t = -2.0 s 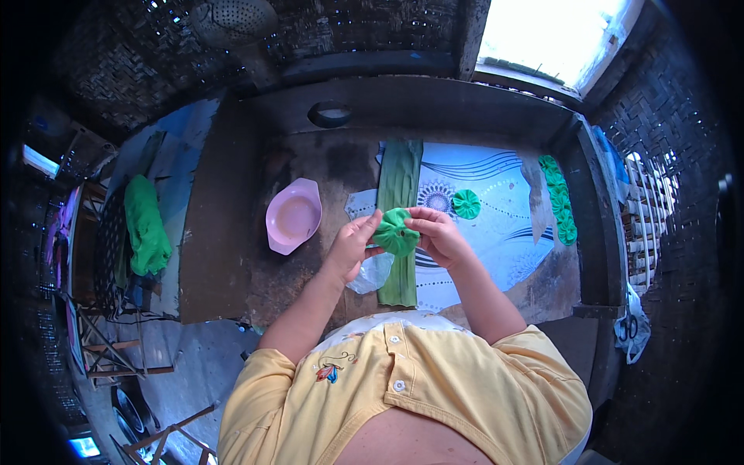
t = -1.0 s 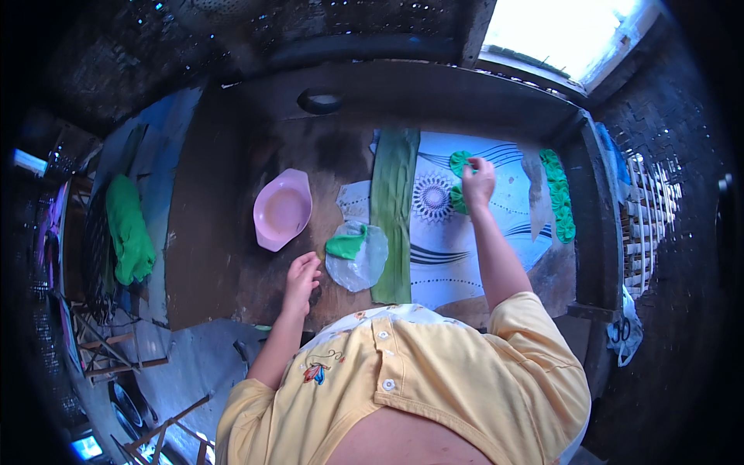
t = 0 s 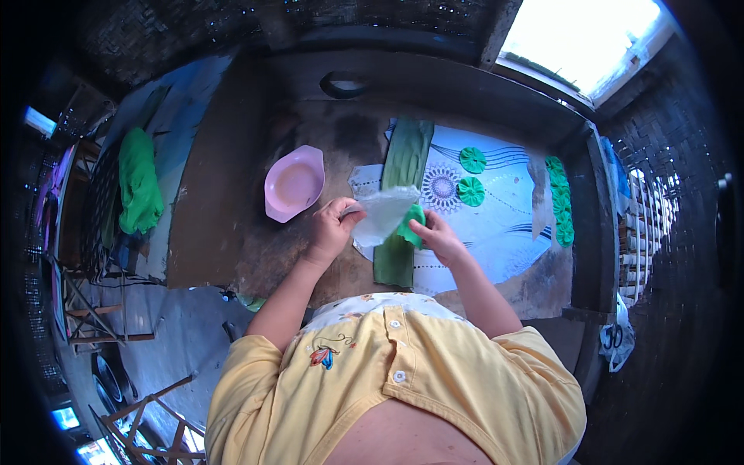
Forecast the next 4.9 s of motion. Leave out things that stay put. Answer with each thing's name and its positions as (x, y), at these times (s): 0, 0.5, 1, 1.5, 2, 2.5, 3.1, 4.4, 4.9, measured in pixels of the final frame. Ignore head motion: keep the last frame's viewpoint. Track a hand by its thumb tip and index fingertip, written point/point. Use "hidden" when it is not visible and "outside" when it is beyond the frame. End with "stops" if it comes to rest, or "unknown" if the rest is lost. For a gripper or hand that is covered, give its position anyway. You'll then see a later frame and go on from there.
green dough piece shaped into a rosette: (412, 226) (408, 237) (399, 236) (410, 166) (423, 192) (437, 224) (402, 222) (412, 213) (397, 216)
round translucent plastic sheet: (384, 215) (391, 235) (385, 237) (398, 162) (410, 133) (379, 227) (343, 230) stops
left hand: (362, 214)/(355, 209) (377, 287)/(390, 277) (376, 291)/(388, 285) (374, 297)/(383, 293) (371, 287)/(385, 279) (361, 222)/(350, 193) (391, 222)/(385, 203) (388, 220)/(384, 216) (379, 209)/(385, 202)
right hand: (410, 222)/(411, 214) (405, 240)/(413, 235) (393, 246)/(403, 225) (396, 182)/(413, 169) (403, 137)/(422, 132) (444, 191)/(433, 214) (433, 193)/(395, 213) (423, 205)/(416, 206) (411, 215)/(401, 215)

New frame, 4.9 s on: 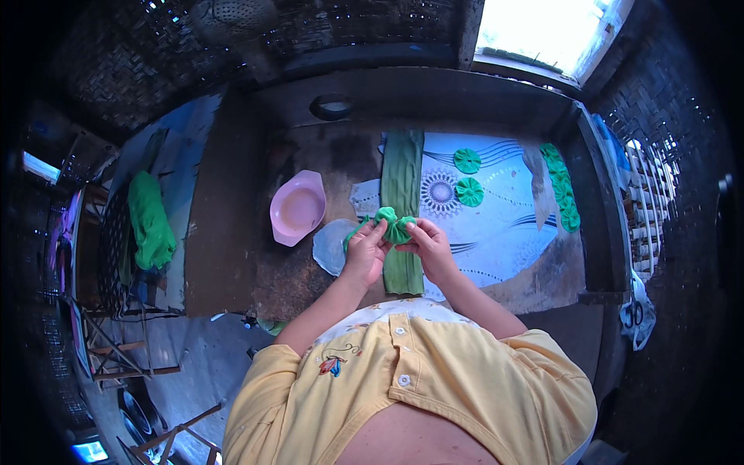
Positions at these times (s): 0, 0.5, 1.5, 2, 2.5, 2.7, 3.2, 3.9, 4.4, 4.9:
green dough piece shaped into a rosette: (394, 227) (402, 239) (338, 241) (352, 224) (356, 225) (359, 229) (364, 230) (363, 230) (348, 223) (358, 219)
left hand: (380, 222)/(385, 214) (384, 227)/(394, 224) (313, 226)/(325, 227) (329, 214)/(339, 211) (362, 230)/(358, 218) (363, 235)/(360, 223) (368, 237)/(354, 217) (362, 236)/(352, 215) (316, 216)/(335, 213) (317, 217)/(345, 211)
right hand: (411, 224)/(402, 225) (413, 219)/(403, 220) (371, 228)/(367, 225) (373, 214)/(364, 227) (375, 227)/(370, 220) (373, 229)/(363, 216) (372, 232)/(358, 204) (376, 230)/(362, 199) (367, 239)/(373, 208) (343, 255)/(358, 216)

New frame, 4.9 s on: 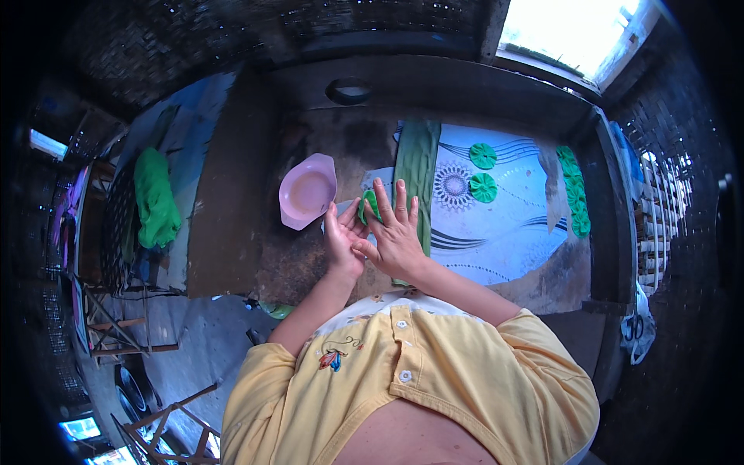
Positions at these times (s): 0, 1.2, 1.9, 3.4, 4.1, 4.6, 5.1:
green dough rosette: (482, 187) (482, 187) (482, 186) (358, 236) (359, 234) stops
green dough piece shaped into a rosette: (370, 207) (481, 186) (481, 186) (364, 232) (368, 231) stops
left hand: (327, 202)/(356, 198) (357, 212)/(370, 212) (363, 211)/(375, 210) (347, 186)/(372, 172) (334, 183)/(359, 168) (330, 184)/(346, 170) (329, 183)/(339, 169)
right hand: (352, 243)/(370, 203) (484, 198)/(485, 186) (484, 181)/(488, 183) (390, 226)/(381, 205) (402, 251)/(377, 234) (402, 253)/(380, 240) (405, 249)/(382, 238)

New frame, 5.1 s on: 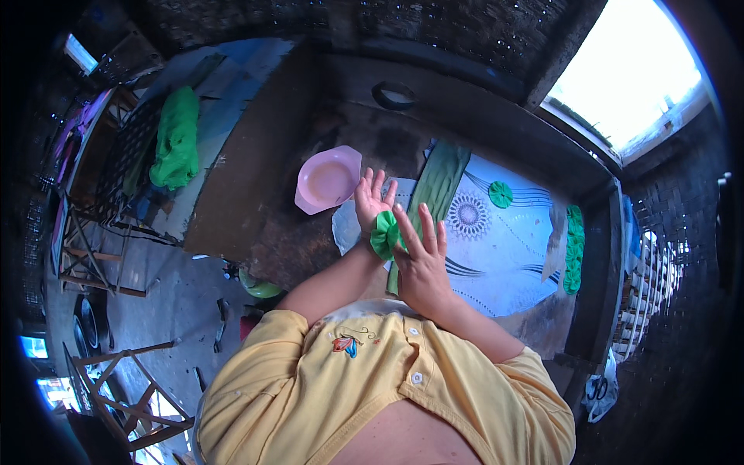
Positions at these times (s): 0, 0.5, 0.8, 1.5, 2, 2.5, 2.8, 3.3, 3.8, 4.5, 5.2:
green dough rosette: (386, 235) (391, 234) (400, 243) (575, 296) hidden hidden hidden hidden hidden hidden hidden
green dough piece shaped into a rosette: (386, 234) (391, 232) (401, 241) (575, 295) hidden hidden hidden hidden hidden hidden hidden
green dough lump: (399, 225) (399, 225) (399, 225) (399, 225) (399, 225) (368, 231) (366, 233) (385, 199) (382, 215) (338, 204) (435, 270)
left hand: (357, 178)/(367, 167) (360, 175)/(372, 163) (379, 181)/(394, 161) (316, 216)/(323, 188) (293, 213)/(295, 184) (125, 167)/(113, 160) (171, 172)/(156, 146) (180, 171)/(165, 158) (159, 179)/(153, 173) (309, 180)/(308, 145) (414, 150)/(425, 126)
right hand: (413, 261)/(394, 244) (424, 241)/(414, 227) (408, 249)/(402, 228) (575, 296)/(586, 297) (573, 297)/(578, 304) (385, 231)/(382, 221) (385, 232)/(387, 220) (394, 190)/(378, 181) (397, 189)/(387, 190) (403, 173)/(383, 165) (423, 197)/(452, 129)

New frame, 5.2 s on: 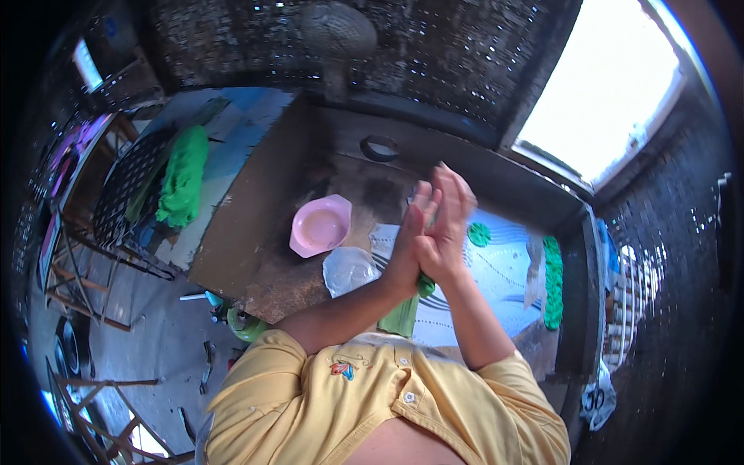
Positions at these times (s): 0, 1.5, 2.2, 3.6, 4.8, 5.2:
round translucent plastic sheet: (350, 272) (350, 272) (350, 272) (350, 272) (406, 274) (388, 290)
green dough lump: (425, 282) (408, 248) (426, 241) (390, 273) (417, 281) (404, 293)
left hand: (402, 194)/(410, 175) (363, 199)/(384, 157) (404, 195)/(415, 164) (382, 229)/(398, 237) (378, 311)/(383, 306) (373, 338)/(384, 335)
right hand: (411, 233)/(433, 176) (415, 260)/(408, 185) (432, 236)/(430, 169) (397, 262)/(398, 241) (407, 284)/(414, 271) (399, 306)/(414, 287)

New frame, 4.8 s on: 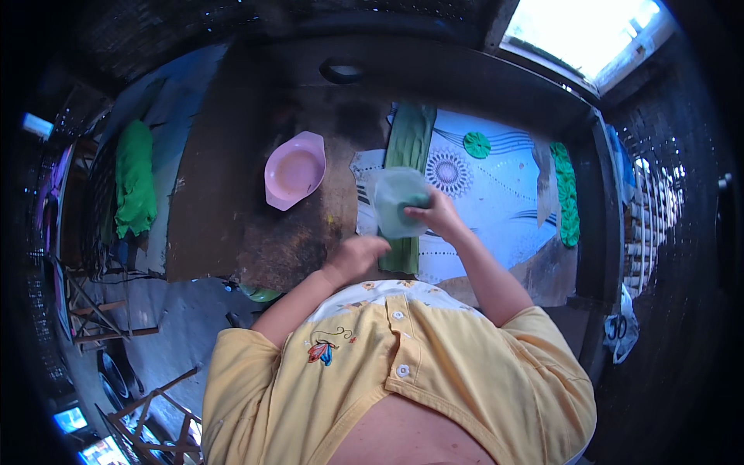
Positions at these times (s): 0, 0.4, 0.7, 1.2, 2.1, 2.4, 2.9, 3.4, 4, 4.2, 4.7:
round translucent plastic sheet: (401, 202) (386, 221) (385, 221) (390, 156) (390, 167) (402, 128) (402, 189) (358, 245) (365, 243) (381, 253) (381, 253)
green dough lump: (413, 210) (401, 227) (399, 231) (402, 156) hidden hidden (423, 191) (377, 208) (358, 176) (370, 173) (392, 182)
left hand: (376, 251)/(381, 244) (379, 278)/(390, 273) (381, 281)/(390, 278) (379, 283)/(389, 281) (381, 281)/(393, 281) (380, 275)/(389, 272) (375, 208)/(361, 191) (380, 202)/(359, 159) (344, 181)/(341, 168) (358, 182)/(351, 169) (379, 190)/(370, 176)
right hand: (403, 214)/(409, 197) (400, 238)/(413, 215) (401, 240)/(415, 214) (399, 160)/(414, 139) (397, 157)/(407, 138) (404, 120)/(416, 106) (423, 158)/(427, 163) (416, 178)/(413, 174) (375, 255)/(371, 246) (366, 263)/(370, 205) (374, 225)/(392, 170)

